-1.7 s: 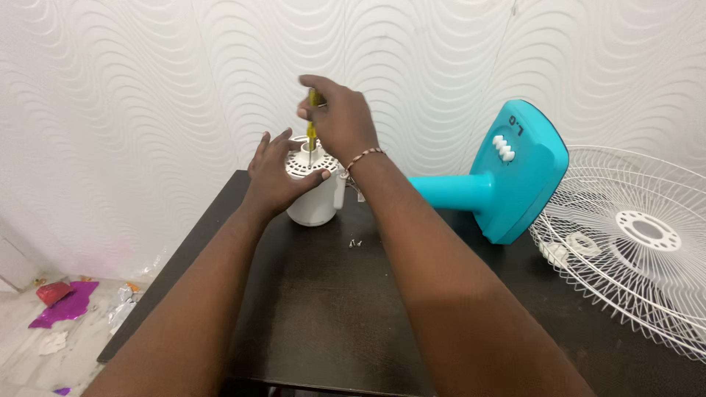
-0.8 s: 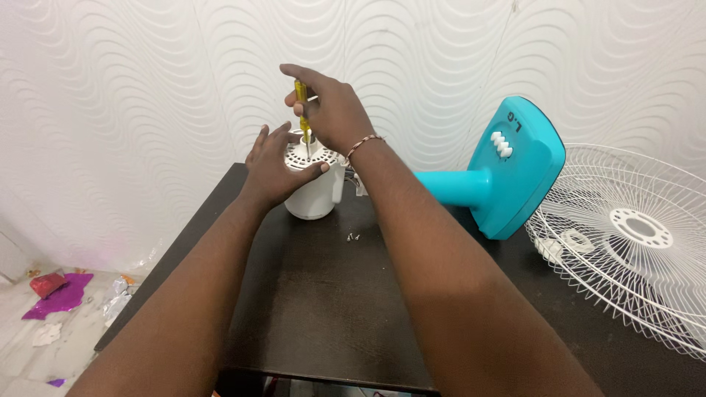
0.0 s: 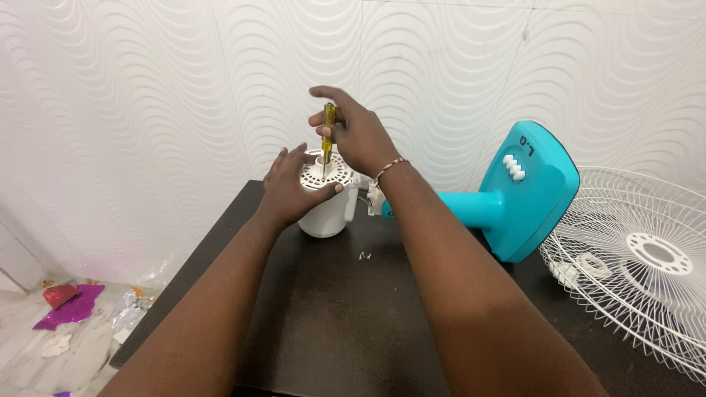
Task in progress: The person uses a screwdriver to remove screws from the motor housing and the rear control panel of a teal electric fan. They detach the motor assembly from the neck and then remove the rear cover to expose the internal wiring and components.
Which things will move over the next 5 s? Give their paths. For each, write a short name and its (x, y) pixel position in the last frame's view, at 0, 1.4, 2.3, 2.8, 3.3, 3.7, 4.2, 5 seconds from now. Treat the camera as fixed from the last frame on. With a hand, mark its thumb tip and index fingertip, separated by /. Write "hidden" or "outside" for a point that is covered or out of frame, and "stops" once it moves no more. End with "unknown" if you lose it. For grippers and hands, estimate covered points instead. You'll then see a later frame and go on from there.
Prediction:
right hand: (325, 131)/(314, 96) (328, 131)/(318, 99) (305, 138)/(316, 102) (323, 127)/(308, 95) (319, 124)/(312, 96) (324, 124)/(319, 94) (310, 129)/(318, 110) (321, 125)/(319, 94)

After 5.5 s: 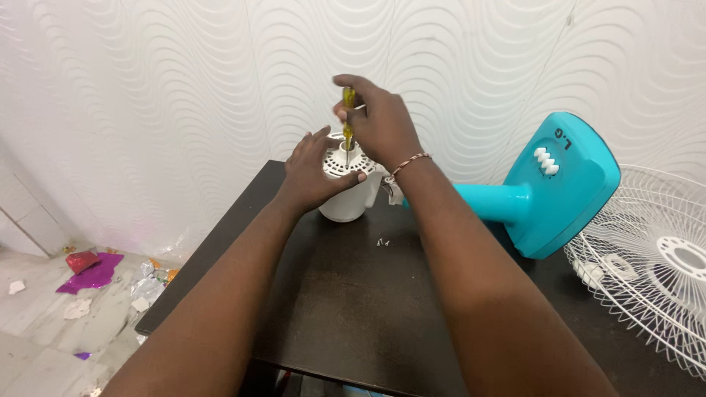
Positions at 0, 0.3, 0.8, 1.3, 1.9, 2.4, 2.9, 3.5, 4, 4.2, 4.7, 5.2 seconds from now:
yellow-handled screwdriver: (349, 127) (354, 129) (353, 128) (358, 127) (382, 171) (379, 175) (390, 171) (402, 166) (388, 140) (377, 145) (367, 148) (351, 200)
left hand: (364, 180)/(338, 146) (365, 181)/(337, 147) (364, 180)/(338, 146) (361, 177)/(340, 148) (350, 168)/(342, 160) (344, 160)/(336, 159) (352, 159)/(339, 156) (346, 168)/(335, 160) (347, 192)/(336, 155) (347, 195)/(338, 156) (347, 195)/(338, 155) (345, 190)/(344, 156)
right hand: (340, 113)/(338, 85) (348, 116)/(343, 86) (350, 108)/(343, 83) (358, 113)/(358, 74) (345, 176)/(369, 149) (350, 175)/(367, 149) (353, 180)/(375, 149) (392, 166)/(397, 158) (382, 125)/(401, 117) (369, 132)/(386, 127) (348, 145)/(363, 137) (331, 194)/(334, 181)

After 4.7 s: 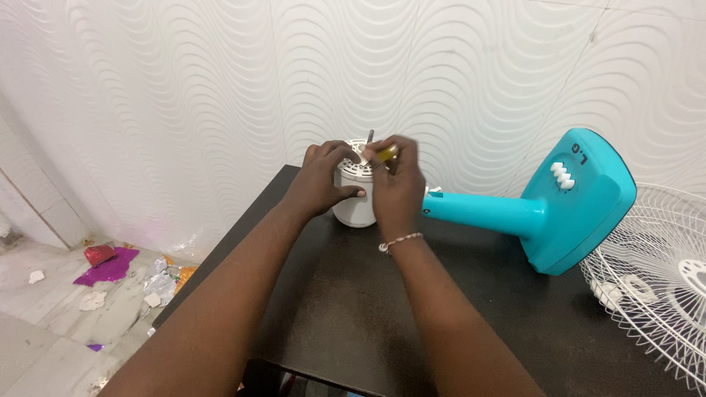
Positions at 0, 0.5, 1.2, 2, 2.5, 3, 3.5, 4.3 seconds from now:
yellow-handled screwdriver: (384, 156) (366, 206) (386, 190) (459, 222) (454, 230) (448, 232) stops
small silver screw: (363, 169) (363, 169) (363, 170) hidden hidden hidden hidden (384, 245)
left hand: (361, 201)/(354, 161) (360, 195)/(361, 162) (356, 172)/(352, 166) (358, 166)/(347, 163) (362, 160)/(354, 158) (359, 158)/(352, 149) (366, 156)/(350, 152) (383, 243)/(375, 236)
right hand: (365, 152)/(381, 145) (346, 199)/(350, 186) (367, 186)/(372, 175) (454, 211)/(463, 210) (453, 214)/(460, 214) (449, 214)/(454, 215) stops

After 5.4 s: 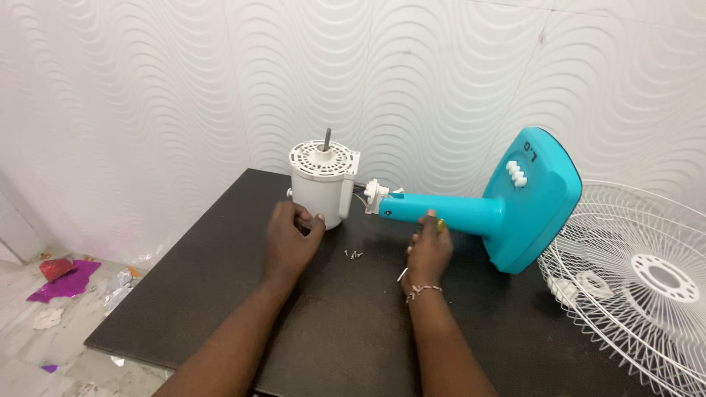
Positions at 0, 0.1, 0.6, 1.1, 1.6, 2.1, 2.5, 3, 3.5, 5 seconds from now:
yellow-handled screwdriver: (425, 245) (430, 246) (429, 256) (438, 253) (434, 243) (427, 247) (424, 249) (424, 254) (414, 263) (512, 345)
teal fan body with white motor: (451, 213) (451, 213) (452, 208) (445, 207) (435, 203) (425, 208) (416, 210) (416, 211) (421, 215) (441, 227)
left hand: (321, 220)/(305, 220) (320, 213)/(297, 203) (320, 133)/(296, 112) (322, 166)/(311, 147) (312, 186)/(302, 159) (295, 228)/(261, 174) (282, 234)/(268, 188) (277, 235)/(263, 185) (278, 236)/(256, 185) (475, 220)/(445, 183)
right hand: (431, 211)/(419, 223) (442, 209)/(429, 225) (467, 200)/(447, 222) (464, 197)/(442, 214) (451, 199)/(439, 209) (448, 198)/(429, 212) (434, 205)/(426, 215) (434, 218)/(425, 222) (418, 229)/(425, 234) (482, 318)/(500, 284)

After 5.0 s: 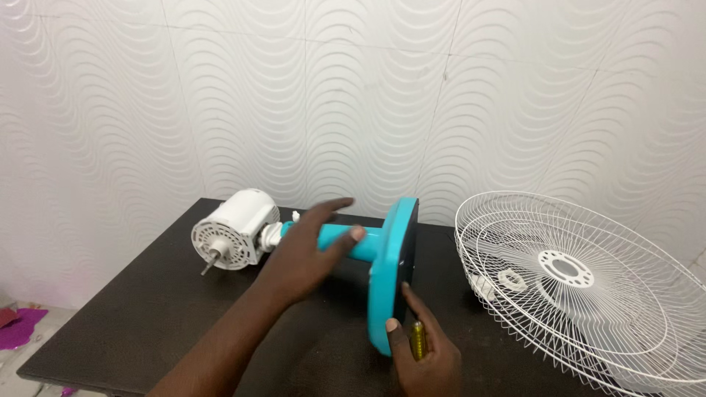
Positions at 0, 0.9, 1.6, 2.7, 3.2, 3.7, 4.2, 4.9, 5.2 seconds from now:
yellow-handled screwdriver: (418, 340) (450, 264) (439, 270) (443, 289) (431, 295) (437, 320) (416, 302) (410, 297) (412, 297)
teal fan body with white motor: (346, 240) (321, 244) (309, 247) (306, 253) (311, 253) stops
left hand: (361, 230)/(346, 202) (316, 304)/(317, 265) (288, 297)/(303, 268) (299, 296)/(312, 267) (344, 312)/(335, 250) (366, 310)/(346, 243) (371, 311)/(350, 241) stops
right hand: (391, 318)/(409, 287) (431, 248)/(432, 242) (420, 248)/(416, 256) (439, 246)/(430, 255) (441, 255)/(423, 262) (449, 289)/(436, 295) (446, 305)/(426, 301) (439, 293)/(420, 297) (442, 290)/(422, 298)

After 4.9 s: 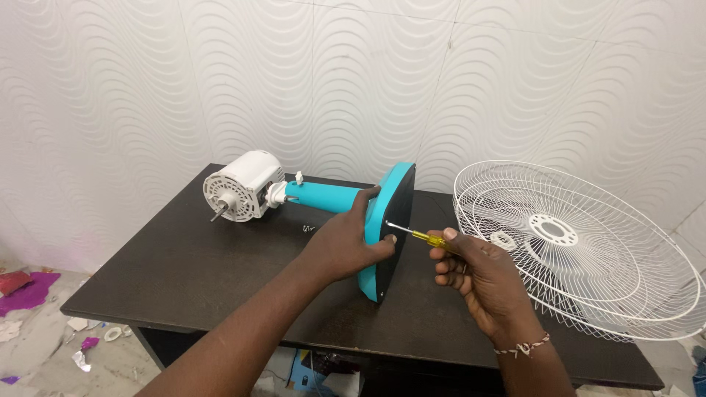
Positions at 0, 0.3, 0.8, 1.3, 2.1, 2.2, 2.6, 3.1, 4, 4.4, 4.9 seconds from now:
left hand: (391, 245)/(372, 188) (393, 248)/(372, 190) (392, 248)/(371, 192) (392, 248)/(371, 193) (394, 249)/(373, 192) (394, 248)/(371, 192) (392, 248)/(387, 178) (386, 245)/(383, 178) (387, 240)/(385, 172) stops
right hand: (451, 233)/(433, 239) (454, 231)/(435, 240) (452, 232)/(436, 242) (452, 230)/(441, 242) (451, 233)/(444, 244) (450, 232)/(443, 244) (451, 228)/(435, 250) (439, 243)/(431, 241) (429, 226)/(417, 256) (427, 244)/(423, 223) (417, 236)/(416, 227)

